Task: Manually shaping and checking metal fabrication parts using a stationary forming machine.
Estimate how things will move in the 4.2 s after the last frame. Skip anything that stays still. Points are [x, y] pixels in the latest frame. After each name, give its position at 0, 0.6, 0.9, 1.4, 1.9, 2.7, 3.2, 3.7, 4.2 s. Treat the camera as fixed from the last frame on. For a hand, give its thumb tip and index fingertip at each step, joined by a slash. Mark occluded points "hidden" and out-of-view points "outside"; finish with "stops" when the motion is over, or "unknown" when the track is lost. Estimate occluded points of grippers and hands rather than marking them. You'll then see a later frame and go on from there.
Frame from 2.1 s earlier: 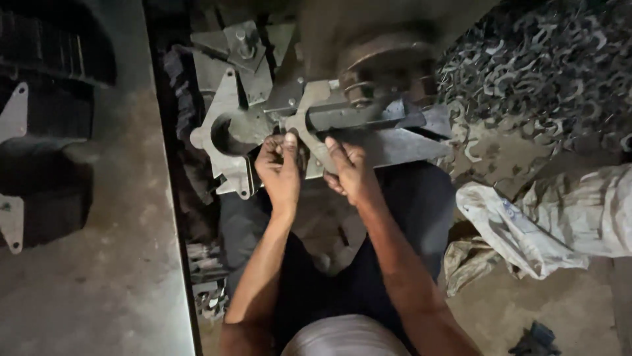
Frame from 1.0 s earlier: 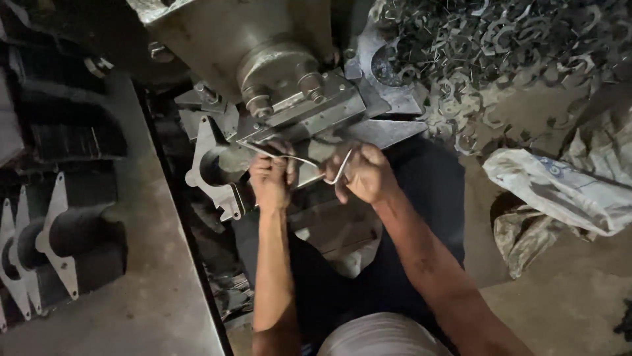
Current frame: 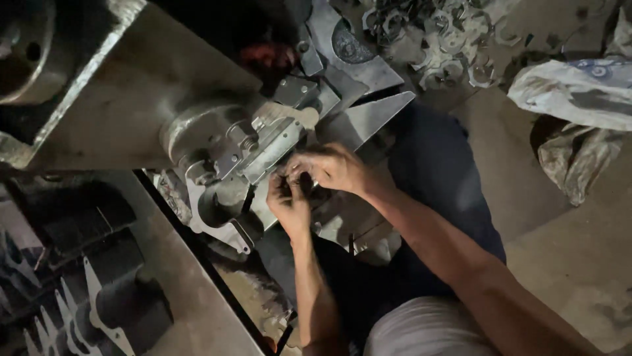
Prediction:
flat notched steel bracket plate: [294, 133] [282, 133] [271, 126] [254, 138] [261, 131] [290, 142] hidden hidden hidden
flat notched steel bracket plate: [197, 218] [197, 218] [197, 218] [197, 218] [197, 218] [188, 237] [260, 177] [250, 171] [266, 166]
left hand: [294, 175]/[293, 171] [300, 179]/[297, 162] [279, 154]/[269, 138] [256, 183]/[249, 182] [252, 179]/[248, 179] [184, 227]/[184, 244] [255, 180]/[265, 188] [248, 186]/[255, 192] [276, 187]/[254, 192]
right hand: [309, 168]/[292, 167] [293, 156]/[293, 121] [302, 146]/[297, 127] [295, 143]/[282, 132] [300, 136]/[292, 128] [318, 132]/[312, 122] [294, 179]/[295, 197] [274, 169]/[278, 180] [297, 145]/[281, 170]

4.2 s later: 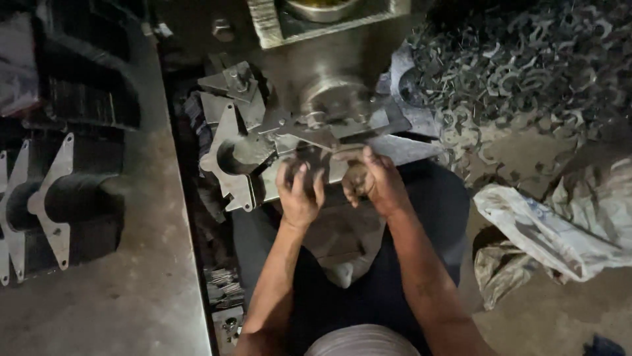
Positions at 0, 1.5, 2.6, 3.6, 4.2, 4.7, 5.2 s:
flat notched steel bracket plate: [321, 149] [351, 138] [331, 122] [348, 129] [396, 176] hidden hidden
flat notched steel bracket plate: [211, 162] [211, 162] [211, 162] [208, 163] [279, 181] [295, 152] [291, 145]
left hand: [318, 172]/[303, 165] [324, 176]/[322, 173] [301, 161]/[298, 154] [230, 165]/[200, 155] [272, 174]/[262, 186] [279, 150]/[284, 167] [290, 171]/[281, 166]
right hand: [366, 147]/[333, 160] [347, 167]/[336, 148] [367, 151]/[365, 133] [347, 141]/[359, 129] [395, 154]/[385, 160] [321, 163]/[319, 177] [329, 149]/[314, 168]

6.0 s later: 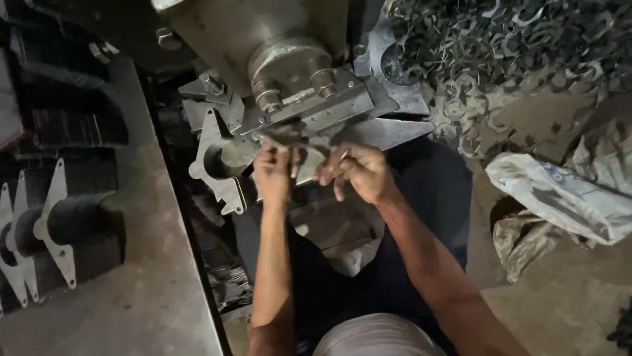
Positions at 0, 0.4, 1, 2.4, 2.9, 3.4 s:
flat notched steel bracket plate: [304, 146] [334, 121] [337, 117] [322, 110] [331, 116] [398, 112]
left hand: [286, 146]/[288, 146] [311, 161]/[312, 154] [313, 166]/[309, 159] [290, 150]/[283, 149] [271, 159]/[253, 148] [204, 161]/[187, 178]
right hand: [343, 157]/[333, 167] [342, 152]/[329, 146] [343, 141]/[335, 117] [350, 128]/[345, 115] [338, 125]/[351, 110] [406, 115]/[401, 117]

